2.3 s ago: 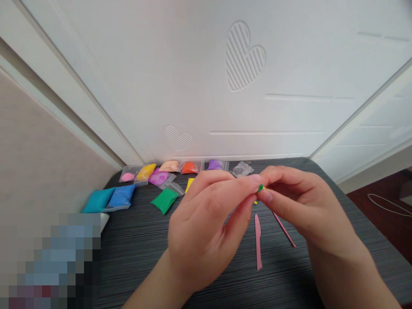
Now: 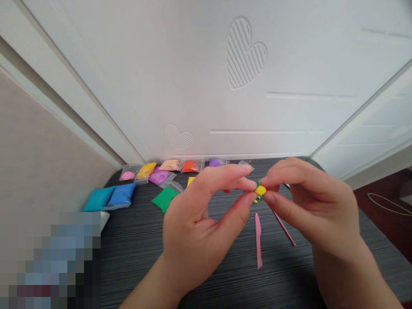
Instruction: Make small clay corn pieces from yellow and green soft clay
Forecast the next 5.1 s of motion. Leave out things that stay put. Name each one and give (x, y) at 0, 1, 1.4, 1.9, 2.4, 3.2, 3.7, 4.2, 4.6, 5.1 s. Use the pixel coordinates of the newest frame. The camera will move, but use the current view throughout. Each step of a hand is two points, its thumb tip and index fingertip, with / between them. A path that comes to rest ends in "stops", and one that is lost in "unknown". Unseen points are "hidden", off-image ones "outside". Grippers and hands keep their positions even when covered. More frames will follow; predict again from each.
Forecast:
yellow and green clay corn piece: (260, 190) (260, 191) (259, 191) (259, 191) (256, 190) (251, 188) (251, 188) (253, 192) (258, 190) (257, 188)
left hand: (250, 200)/(249, 170) (248, 200)/(249, 169) (249, 201)/(251, 169) (251, 202)/(251, 169) (250, 199)/(249, 168) (252, 194)/(244, 162) (251, 194)/(241, 159) (253, 199)/(246, 166) (246, 194)/(240, 161) (247, 199)/(250, 169)

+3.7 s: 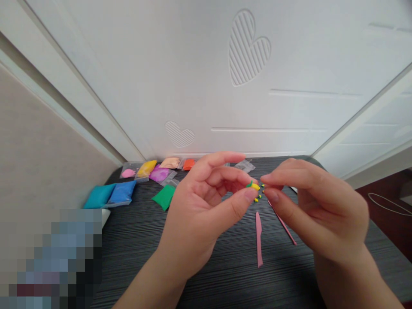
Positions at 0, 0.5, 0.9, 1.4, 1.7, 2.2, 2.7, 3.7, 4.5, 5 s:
yellow and green clay corn piece: (254, 186) (257, 190) (260, 188) (260, 185) (260, 185) (262, 190) (263, 191) (263, 190) (264, 190) hidden
left hand: (254, 192)/(244, 157) (256, 197)/(249, 164) (249, 193)/(243, 158) (250, 197)/(254, 166) (250, 197)/(252, 167) (250, 200)/(260, 170) (252, 201)/(262, 172) (250, 200)/(259, 170) (254, 201)/(280, 188) (252, 203)/(282, 187)
right hand: (272, 196)/(265, 182) (267, 201)/(261, 189) (269, 197)/(265, 186) (268, 197)/(264, 186) (267, 198)/(262, 187) (269, 199)/(264, 192) (269, 201)/(264, 191) (270, 197)/(264, 189) (266, 196)/(259, 188) (267, 194)/(262, 186)

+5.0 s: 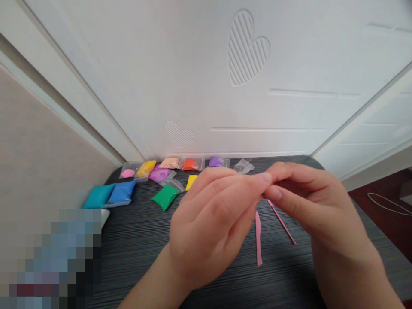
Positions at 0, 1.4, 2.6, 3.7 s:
yellow and green clay corn piece: hidden (261, 187) (263, 203) (262, 204)
left hand: (251, 202)/(281, 185) (253, 198)/(267, 178) (186, 151)/(178, 133) (202, 184)/(211, 181)
right hand: (266, 192)/(261, 185) (266, 189)/(260, 183) (265, 202)/(264, 205) (250, 165)/(252, 163)

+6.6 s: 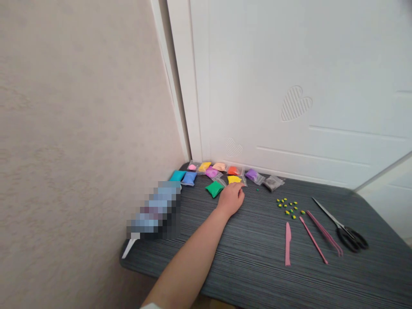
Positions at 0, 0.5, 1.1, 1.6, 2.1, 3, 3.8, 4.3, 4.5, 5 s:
bag of orange clay: (234, 171) (234, 171) (234, 171) (234, 171) (234, 171) (234, 171) (235, 168) (245, 186) (244, 218) (246, 210)
pink plastic clay knife: (288, 244) (288, 244) (287, 235) (307, 238) (310, 238) (318, 234) (322, 234) (331, 235) stops
thin pink sculpting stick: (313, 239) (313, 239) (313, 239) (313, 235) (313, 230) (317, 227) (321, 226) (328, 227) stops
left hand: (241, 191)/(245, 186) (240, 192)/(243, 185) (239, 189)/(239, 182) (242, 182)/(241, 178) (245, 176)/(243, 170) (243, 175)/(241, 172) (238, 167)/(238, 167) (251, 172)/(250, 176) (259, 200)/(254, 203) (250, 196)/(254, 196)

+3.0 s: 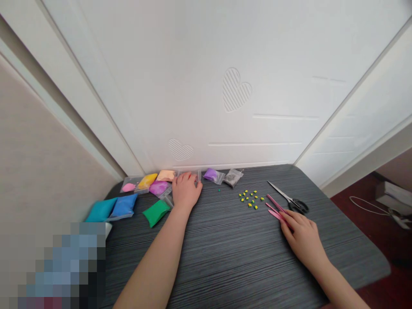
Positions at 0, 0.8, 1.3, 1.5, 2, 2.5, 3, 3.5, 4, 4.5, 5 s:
bag of orange clay: (190, 175) (191, 174) (204, 194) (209, 233) (210, 222) (208, 216) stops
pink plastic clay knife: (277, 216) (280, 217) (287, 222) stops
thin pink sculpting stick: (276, 211) (278, 210) (284, 215) stops
left hand: (199, 182)/(197, 177) (191, 175)/(192, 173) (204, 182)/(204, 185) (218, 212)/(215, 216) (208, 212)/(214, 207) (207, 215)/(209, 211) (205, 213)/(210, 209) (202, 206)/(211, 207) (209, 213)/(209, 208) stops
right hand: (282, 224)/(279, 215) (287, 221)/(286, 214) (289, 217)/(282, 209) (247, 212)/(240, 214) (225, 211)/(223, 217) (226, 215)/(225, 219) (224, 218)/(224, 222) (226, 216)/(226, 219) (226, 214)/(227, 218) (225, 217)/(220, 220) (224, 221)/(223, 224)

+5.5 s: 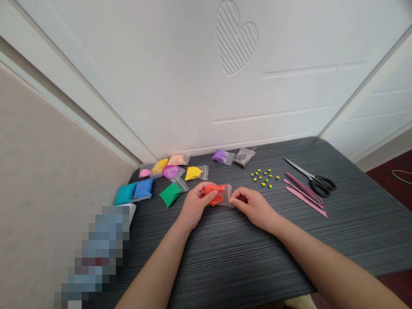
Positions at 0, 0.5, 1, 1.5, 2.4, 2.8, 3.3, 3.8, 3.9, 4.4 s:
right hand: (231, 201)/(233, 204) (231, 201)/(232, 204) (232, 204)/(233, 207) (271, 182)/(261, 184) (284, 174)/(275, 173) (278, 178)/(269, 179) (268, 181)/(257, 178) (275, 174)/(268, 170) (276, 174)/(269, 170) (270, 173)/(263, 168)

